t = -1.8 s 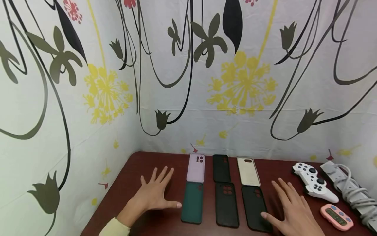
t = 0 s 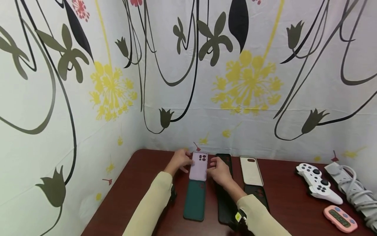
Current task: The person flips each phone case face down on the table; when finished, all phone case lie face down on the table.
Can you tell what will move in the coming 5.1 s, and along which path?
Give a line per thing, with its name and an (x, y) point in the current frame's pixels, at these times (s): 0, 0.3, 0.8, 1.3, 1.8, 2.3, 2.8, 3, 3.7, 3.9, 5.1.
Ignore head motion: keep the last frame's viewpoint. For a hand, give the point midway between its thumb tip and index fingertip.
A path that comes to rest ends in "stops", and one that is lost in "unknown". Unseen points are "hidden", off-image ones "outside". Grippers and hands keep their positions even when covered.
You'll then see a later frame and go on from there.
left hand: (195, 159) (196, 160) (196, 161) (195, 160) (195, 157) (196, 156) (200, 156) (202, 156) (204, 160) (204, 161) (202, 163)
right hand: (212, 166) (210, 169) (209, 170) (208, 169) (205, 168) (203, 164) (204, 160) (203, 160) (206, 157) (207, 157) (214, 160)

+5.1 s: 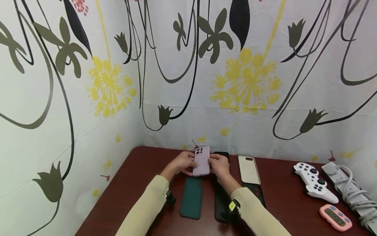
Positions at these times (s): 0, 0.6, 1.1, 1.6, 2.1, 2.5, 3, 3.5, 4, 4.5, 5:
left hand: (200, 160) (198, 158) (195, 159) (195, 160) (195, 159) (211, 156) (219, 161) (220, 166) (218, 164) (218, 162) (216, 161)
right hand: (212, 158) (211, 163) (208, 165) (207, 168) (218, 162) (230, 162) (235, 164) (234, 167) (235, 167) (233, 167) (227, 163)

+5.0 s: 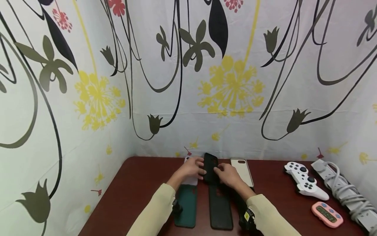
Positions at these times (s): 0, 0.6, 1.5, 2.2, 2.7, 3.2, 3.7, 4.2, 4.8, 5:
left hand: (209, 166) (208, 163) (216, 162) (219, 169) (217, 167) (215, 166) (214, 167) (213, 167) (213, 169) (213, 170)
right hand: (220, 167) (214, 168) (219, 162) (225, 165) (226, 161) (226, 164) (225, 168) (224, 170) (222, 173) (223, 173)

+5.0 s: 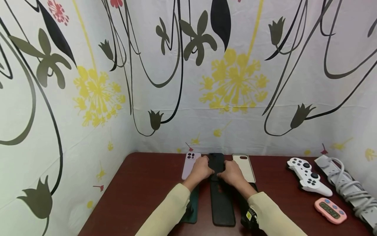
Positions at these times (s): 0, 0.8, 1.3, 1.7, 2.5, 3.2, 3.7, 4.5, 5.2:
cream phone case: (244, 169) (244, 169) (244, 169) (244, 169) (244, 169) (244, 169) (242, 168) (237, 167) (238, 166)
left hand: (215, 167) (219, 162) (234, 162) (238, 165) (239, 168) (239, 162) (238, 163) (236, 165) (239, 160)
right hand: (224, 169) (240, 164) (255, 164) (256, 165) (255, 168) (256, 167) (253, 167) (246, 169) (244, 161)

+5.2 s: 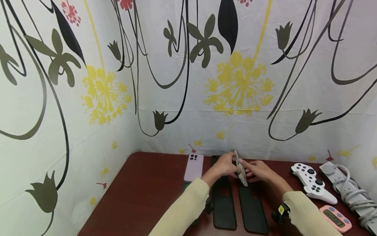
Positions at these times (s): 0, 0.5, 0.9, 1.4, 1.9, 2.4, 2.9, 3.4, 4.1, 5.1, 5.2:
cream phone case: (241, 168) (243, 168) (245, 168) (249, 168) (249, 168) (249, 166) (248, 168) (248, 170) stops
left hand: (243, 163) (248, 163) (246, 167) (249, 169) (251, 171) (248, 169) (244, 170) (245, 171) (244, 177) (242, 172) (245, 171)
right hand: (247, 164) (247, 165) (248, 162) (254, 163) (256, 163) (257, 162) (258, 166) (258, 170) (257, 171) (257, 172) (260, 174)

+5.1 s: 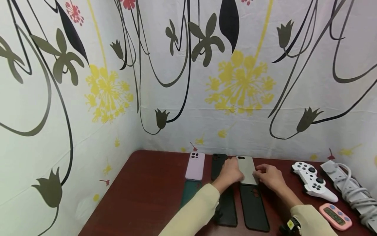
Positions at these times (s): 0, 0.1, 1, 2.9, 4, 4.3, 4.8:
large black phone case: (254, 208) (254, 208) (254, 208) (264, 209) (256, 206) (251, 205) (251, 203)
left hand: (243, 170) (246, 169) (252, 194) (260, 199) (258, 193) (254, 189) (247, 189)
right hand: (258, 171) (261, 173) (267, 202) (274, 199) (263, 198) (259, 202) (260, 201)

